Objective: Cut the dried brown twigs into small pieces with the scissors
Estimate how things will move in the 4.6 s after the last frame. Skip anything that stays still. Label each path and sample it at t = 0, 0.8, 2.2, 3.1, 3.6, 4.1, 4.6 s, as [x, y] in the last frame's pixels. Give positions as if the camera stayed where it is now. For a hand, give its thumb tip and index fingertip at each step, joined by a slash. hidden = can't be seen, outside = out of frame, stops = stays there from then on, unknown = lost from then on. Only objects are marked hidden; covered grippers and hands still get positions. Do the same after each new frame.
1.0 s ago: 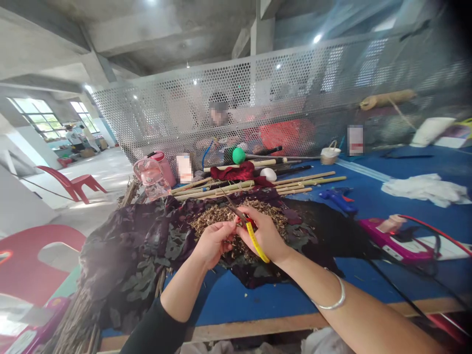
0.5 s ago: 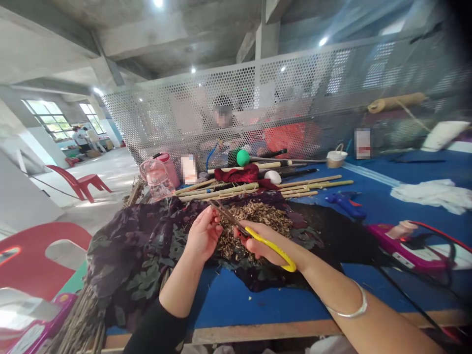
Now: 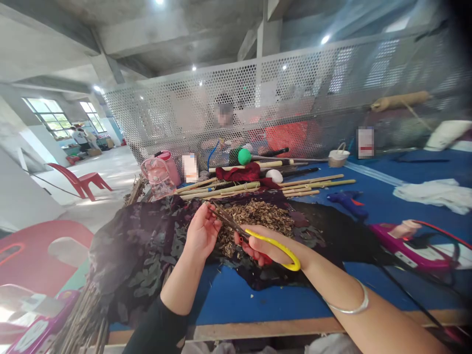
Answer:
scissors with red and yellow handles: [246, 234] [250, 234] [247, 236] [250, 227] [251, 224] [257, 217] [260, 217]
small bunch of dried brown twigs: [212, 206] [220, 211] [218, 209] [223, 220] [239, 224] [243, 218] [244, 217]
left hand: [207, 204]/[210, 204] [230, 214]/[232, 217] [217, 207]/[219, 210] [222, 221]/[220, 220] [243, 223]/[243, 227] [243, 221]/[246, 224] [242, 219]/[245, 223]
right hand: [249, 240]/[238, 244] [257, 233]/[239, 242] [248, 226]/[240, 243] [239, 233]/[239, 223] [240, 228]/[240, 215] [243, 225]/[244, 211] [242, 223]/[247, 208]

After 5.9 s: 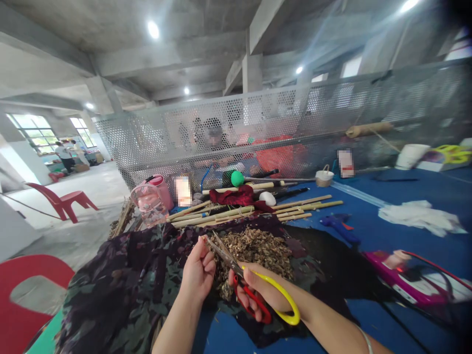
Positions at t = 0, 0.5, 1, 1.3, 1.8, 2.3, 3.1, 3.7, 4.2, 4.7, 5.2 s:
small bunch of dried brown twigs: [206, 238] [209, 241] [216, 242] [219, 243] [220, 243] [221, 245] [219, 245] [218, 245] [194, 244] [214, 242] [211, 240]
left hand: [203, 235]/[205, 240] [206, 237]/[210, 239] [218, 244]/[217, 251] [223, 247]/[219, 256] [224, 247]/[222, 255] [224, 246]/[221, 255] [224, 245]/[219, 256] [223, 246]/[217, 259] [195, 238]/[191, 245] [213, 246]/[213, 244] [208, 241]/[209, 237]
right hand: [243, 268]/[233, 284] [241, 269]/[239, 288] [243, 268]/[239, 285] [242, 268]/[239, 284] [243, 264]/[239, 281] [239, 258]/[237, 280] [243, 257]/[233, 278] stops

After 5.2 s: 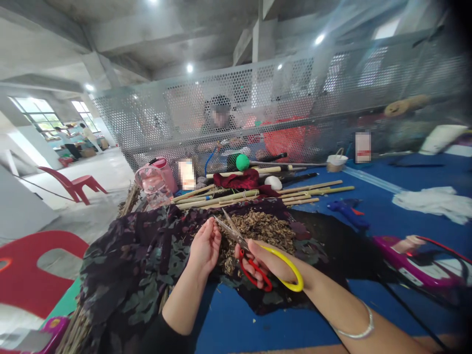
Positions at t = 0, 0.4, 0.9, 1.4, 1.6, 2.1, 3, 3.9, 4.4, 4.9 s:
scissors with red and yellow handles: [249, 247] [249, 249] [250, 249] [247, 253] [245, 249] [247, 249] [248, 248] [247, 250] [250, 244] [256, 230]
small bunch of dried brown twigs: [215, 220] [217, 220] [225, 227] [224, 226] [222, 225] [224, 228] [224, 228] [224, 229] [210, 219] hidden
left hand: [212, 221]/[213, 218] [215, 221]/[217, 219] [230, 227]/[232, 232] [228, 226]/[229, 231] [229, 227]/[229, 231] [231, 228]/[227, 238] [231, 229]/[225, 239] [232, 228]/[228, 237] [208, 220]/[208, 217] [222, 238]/[221, 215]
right hand: [247, 239]/[239, 257] [247, 242]/[243, 260] [249, 240]/[242, 258] [240, 238]/[239, 258] [238, 239]/[239, 258] [245, 233]/[239, 258] [245, 229]/[240, 260] [245, 231]/[237, 262] [251, 225]/[236, 258] [273, 215]/[240, 235]

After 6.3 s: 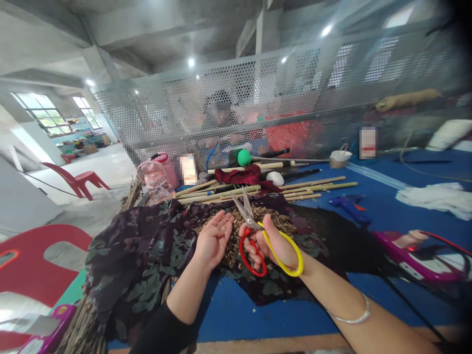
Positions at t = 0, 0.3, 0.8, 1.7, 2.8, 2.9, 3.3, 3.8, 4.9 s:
scissors with red and yellow handles: [254, 225] [253, 226] [254, 224] [253, 228] [245, 248] [244, 249] [247, 245] [247, 243] [243, 244]
left hand: [226, 232]/[224, 211] [226, 227]/[222, 210] [223, 218]/[223, 218] [221, 219]/[222, 218] [210, 213]/[209, 210] [211, 214]/[209, 210] [221, 217]/[220, 212] [228, 220]/[227, 215] [227, 221]/[226, 220]
right hand: [266, 213]/[238, 233] [265, 212]/[239, 233] [265, 213]/[237, 230] [260, 215]/[239, 237] [243, 232]/[232, 255] [242, 232]/[233, 255] [244, 231]/[235, 253] [246, 228]/[236, 252] [240, 228]/[236, 254]

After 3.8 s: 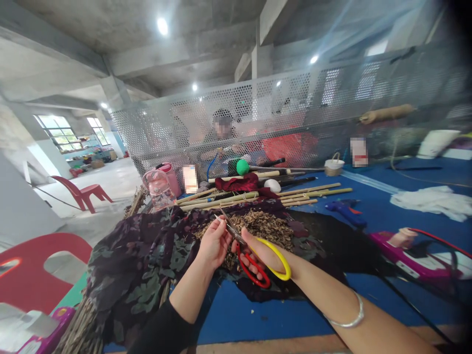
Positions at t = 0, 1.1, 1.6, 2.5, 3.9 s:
scissors with red and yellow handles: [244, 242] [240, 244] [242, 242] [244, 232] [244, 235]
left hand: [226, 221]/[225, 217] [225, 224]/[224, 223] [212, 222]/[217, 214] [218, 226]/[222, 219] [215, 221]/[225, 220]
right hand: [242, 226]/[234, 251] [237, 228]/[234, 255] [240, 226]/[235, 256] [247, 218]/[236, 243] [245, 220]/[235, 245]

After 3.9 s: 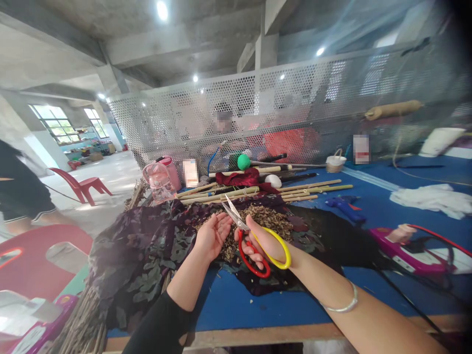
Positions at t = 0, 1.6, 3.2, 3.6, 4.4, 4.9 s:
scissors with red and yellow handles: [245, 228] [267, 215] [263, 212] [245, 229] stops
left hand: [216, 215]/[225, 214] [227, 226]/[230, 222] [226, 216]/[226, 217] [218, 210]/[217, 210] [225, 214]/[221, 214] [224, 214]/[222, 217]
right hand: [246, 214]/[236, 238] [254, 214]/[250, 215] [250, 216]/[250, 215] [235, 244]/[240, 220] [234, 240]/[239, 226] [233, 237]/[243, 238]

